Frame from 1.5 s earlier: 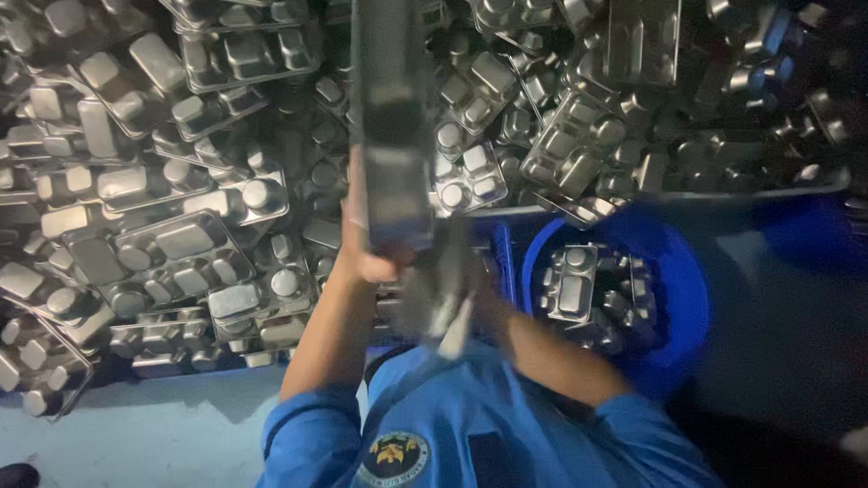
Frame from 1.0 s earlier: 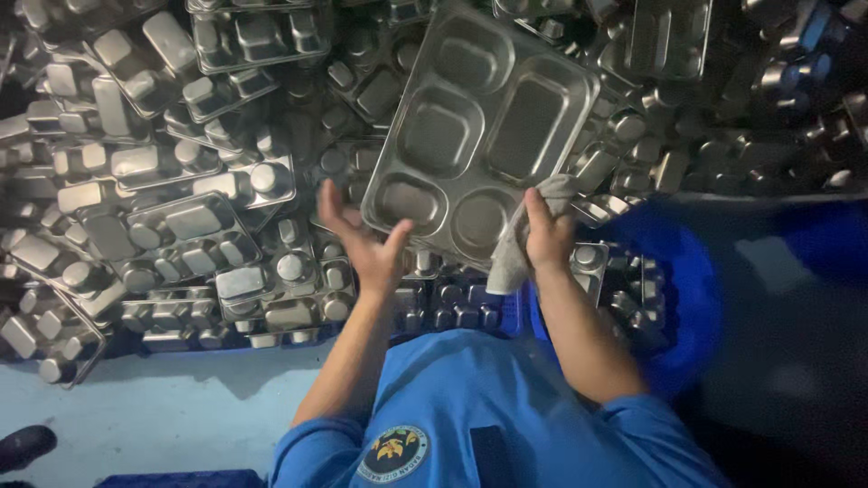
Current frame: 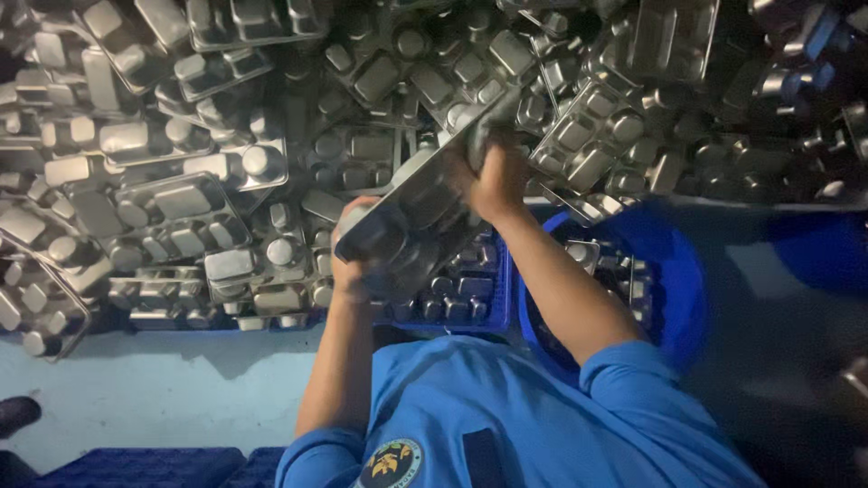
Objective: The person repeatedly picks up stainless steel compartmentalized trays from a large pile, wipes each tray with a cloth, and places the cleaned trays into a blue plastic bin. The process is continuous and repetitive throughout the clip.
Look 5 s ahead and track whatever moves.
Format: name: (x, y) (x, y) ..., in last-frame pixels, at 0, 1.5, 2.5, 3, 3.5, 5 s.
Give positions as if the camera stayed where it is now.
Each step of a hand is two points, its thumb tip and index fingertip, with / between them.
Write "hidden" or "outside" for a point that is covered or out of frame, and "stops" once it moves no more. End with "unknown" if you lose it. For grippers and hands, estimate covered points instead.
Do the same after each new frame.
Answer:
grey wiping cloth: (491, 119) (452, 454) outside outside outside (341, 244)
steel compartment tray: (427, 197) (495, 286) outside outside outside hidden
left hand: (376, 260)/(375, 201) (390, 202)/(444, 208) outside outside outside (311, 235)/(305, 224)
right hand: (447, 153)/(477, 136) (493, 485)/outside outside outside outside (350, 239)/(347, 236)

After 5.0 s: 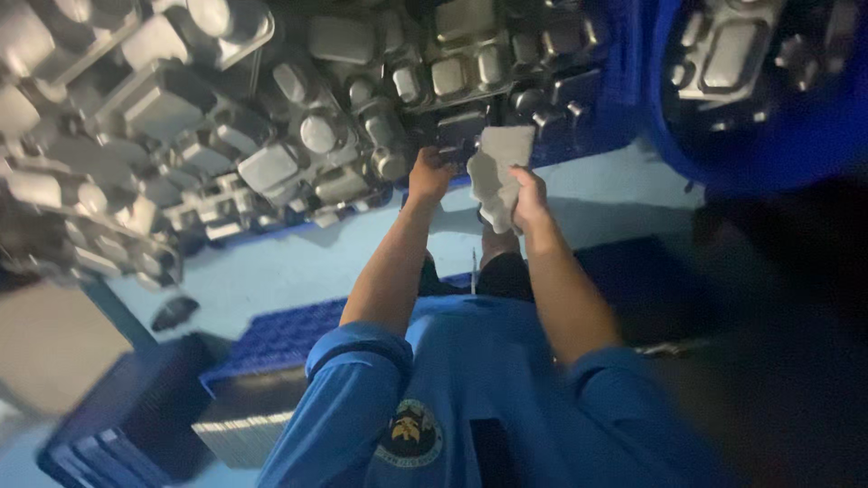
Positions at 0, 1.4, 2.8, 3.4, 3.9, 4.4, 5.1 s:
grey wiping cloth: (499, 174) outside outside outside (725, 32) (817, 204) (693, 419)
steel compartment tray: hidden outside outside outside outside (838, 40) outside
left hand: (454, 166)/(437, 150) outside outside outside outside (609, 13)/outside (835, 346)/outside
right hand: (513, 165)/(503, 160) outside outside outside (672, 18)/outside (774, 186)/(810, 169) (772, 473)/(750, 464)

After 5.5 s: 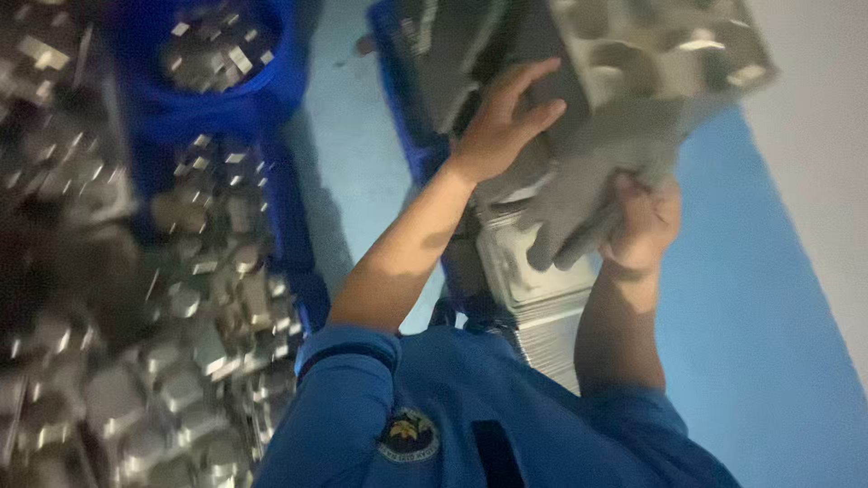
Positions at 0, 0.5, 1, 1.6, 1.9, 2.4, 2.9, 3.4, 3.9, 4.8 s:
grey wiping cloth: (597, 190) (368, 222) (173, 290) (93, 289) (44, 307) outside outside outside outside outside
left hand: (562, 111)/(558, 60) (326, 249)/(329, 209) (253, 294)/(220, 283) (37, 352)/(45, 349) (22, 311)/(37, 330) outside outside outside outside outside
right hand: (630, 184)/(627, 171) (403, 184)/(378, 174) (208, 239)/(179, 256) (89, 247)/(79, 256) (90, 317)/outside outside outside outside outside outside

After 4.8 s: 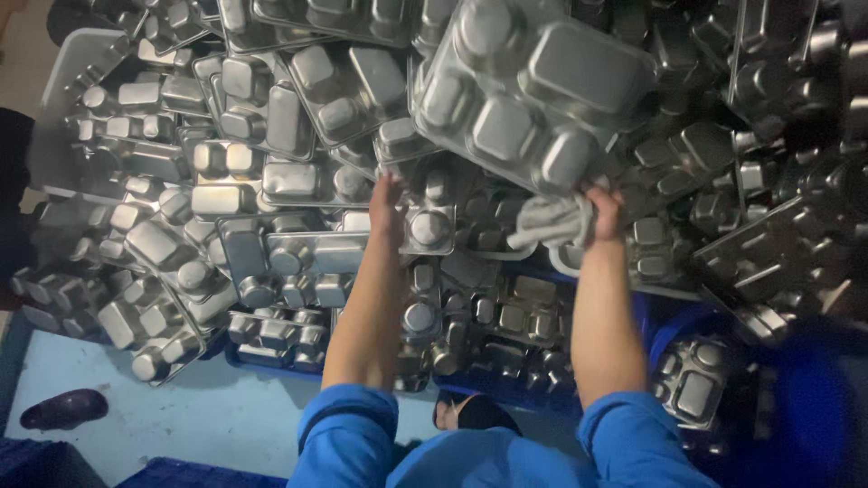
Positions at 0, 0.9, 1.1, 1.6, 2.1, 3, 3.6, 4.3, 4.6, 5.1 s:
grey wiping cloth: (553, 220) (649, 360) (651, 456) (718, 328) (689, 360) (619, 437) (607, 339) outside outside outside
steel compartment tray: (536, 92) (545, 301) (533, 310) (591, 338) (655, 353) (560, 431) (528, 286) (687, 441) outside outside
left hand: (384, 174)/(396, 172) (480, 325)/(510, 307) (483, 304)/(506, 294) (554, 459)/(578, 385) outside (564, 446)/(582, 368) (518, 354)/(517, 309) (582, 391)/(578, 379) outside outside
right hand: (588, 188)/(591, 161) (671, 380)/(694, 343) outside/(700, 421) (724, 347)/(692, 304) (697, 452)/(671, 396) (621, 469)/(642, 445) (620, 341)/(624, 325) outside outside outside

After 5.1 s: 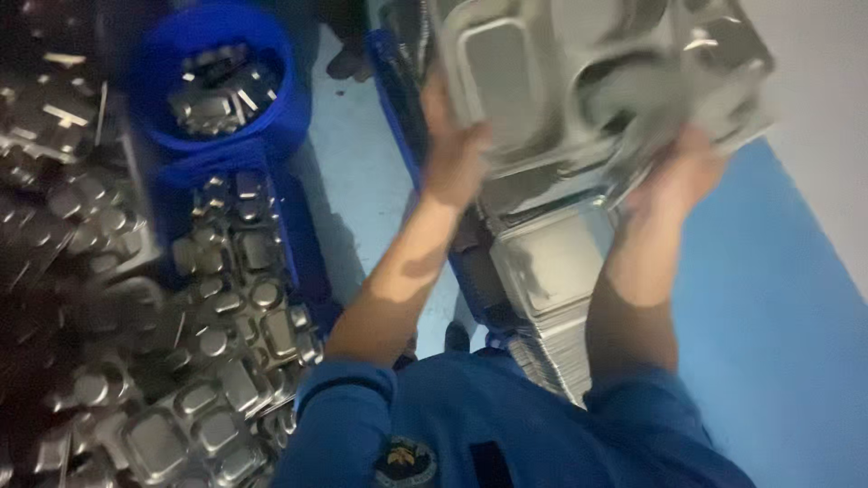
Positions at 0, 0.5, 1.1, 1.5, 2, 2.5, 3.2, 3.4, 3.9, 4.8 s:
grey wiping cloth: (665, 122) (809, 108) (741, 167) (461, 220) (207, 312) (117, 324) (173, 299) (173, 297) (132, 396) (205, 326)
steel compartment tray: (590, 68) (702, 64) (711, 107) hidden hidden hidden hidden hidden hidden hidden
left hand: (500, 115)/(444, 48) (607, 201)/(597, 145) (633, 182)/(619, 136) (429, 226)/(443, 206) (173, 361)/(198, 319) (116, 437)/(110, 394) (168, 408)/(134, 411) (155, 412)/(123, 403) (124, 410)/(82, 394) (161, 423)/(142, 419)
right hand: (695, 103)/(710, 85) (750, 104)/(804, 61) (728, 185)/(764, 157) (467, 233)/(463, 199) (215, 291)/(182, 300) (100, 237)/(74, 241) (164, 213)/(157, 215) (177, 202)/(172, 208) (237, 300)/(249, 300) (210, 242)/(215, 239)

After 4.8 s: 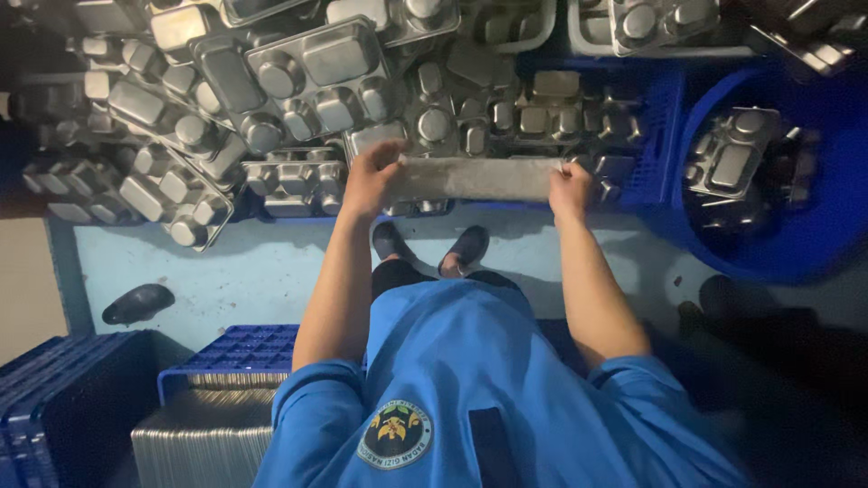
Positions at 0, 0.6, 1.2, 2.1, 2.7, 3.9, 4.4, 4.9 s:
grey wiping cloth: (477, 179) (476, 177) (398, 146) (352, 181) (371, 150) (475, 124) (448, 93) (416, 133)
steel compartment tray: (319, 84) (319, 84) (319, 84) (358, 109) (351, 79) (372, 153) (316, 116) (331, 70)
left hand: (403, 164)/(405, 145) (394, 188)/(397, 177) (400, 174)/(394, 167) (330, 94)/(330, 86) (320, 189)/(363, 103) (293, 226)/(351, 158) (229, 184)/(270, 121) (305, 178)/(312, 88)
right hand: (550, 167)/(552, 171) (545, 181)/(548, 158) (418, 152)/(409, 157) (373, 173)/(365, 168) (343, 170)/(396, 127) (484, 103)/(480, 87) (443, 98)/(443, 87) (420, 142)/(427, 117)

